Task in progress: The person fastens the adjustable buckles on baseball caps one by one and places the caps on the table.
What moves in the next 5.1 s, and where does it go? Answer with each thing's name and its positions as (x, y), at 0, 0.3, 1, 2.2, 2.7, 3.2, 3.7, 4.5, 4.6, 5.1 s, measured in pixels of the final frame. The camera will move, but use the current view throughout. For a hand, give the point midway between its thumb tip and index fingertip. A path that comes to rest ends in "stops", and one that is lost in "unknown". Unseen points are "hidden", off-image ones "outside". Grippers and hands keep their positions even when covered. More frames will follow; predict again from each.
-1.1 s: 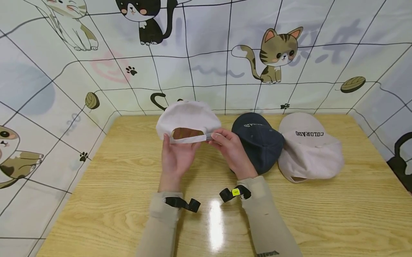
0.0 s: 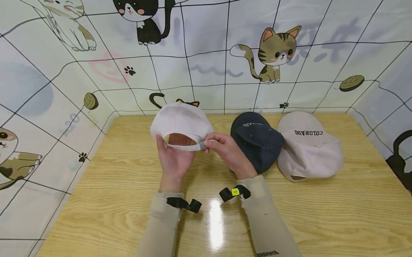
white baseball cap: (182, 125) (180, 125) (183, 119) (186, 116) stops
left hand: (171, 125) (168, 127) (201, 133) (200, 135) (202, 135) (201, 136) (200, 132) (201, 132) (200, 132) (199, 135)
right hand: (207, 145) (205, 146) (211, 136) stops

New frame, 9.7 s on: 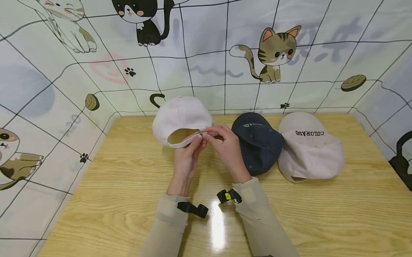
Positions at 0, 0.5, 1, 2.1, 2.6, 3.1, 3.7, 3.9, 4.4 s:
white baseball cap: (182, 120) (181, 119) (179, 118) (180, 118) (182, 117) (184, 117) (195, 133) (194, 138) hidden
left hand: (203, 135) (201, 134) (199, 133) (199, 134) (202, 135) (180, 131) (169, 131) (171, 134) unknown
right hand: (206, 133) (205, 133) (206, 128) (207, 132) (210, 131) (218, 130) (223, 128) (221, 133) unknown

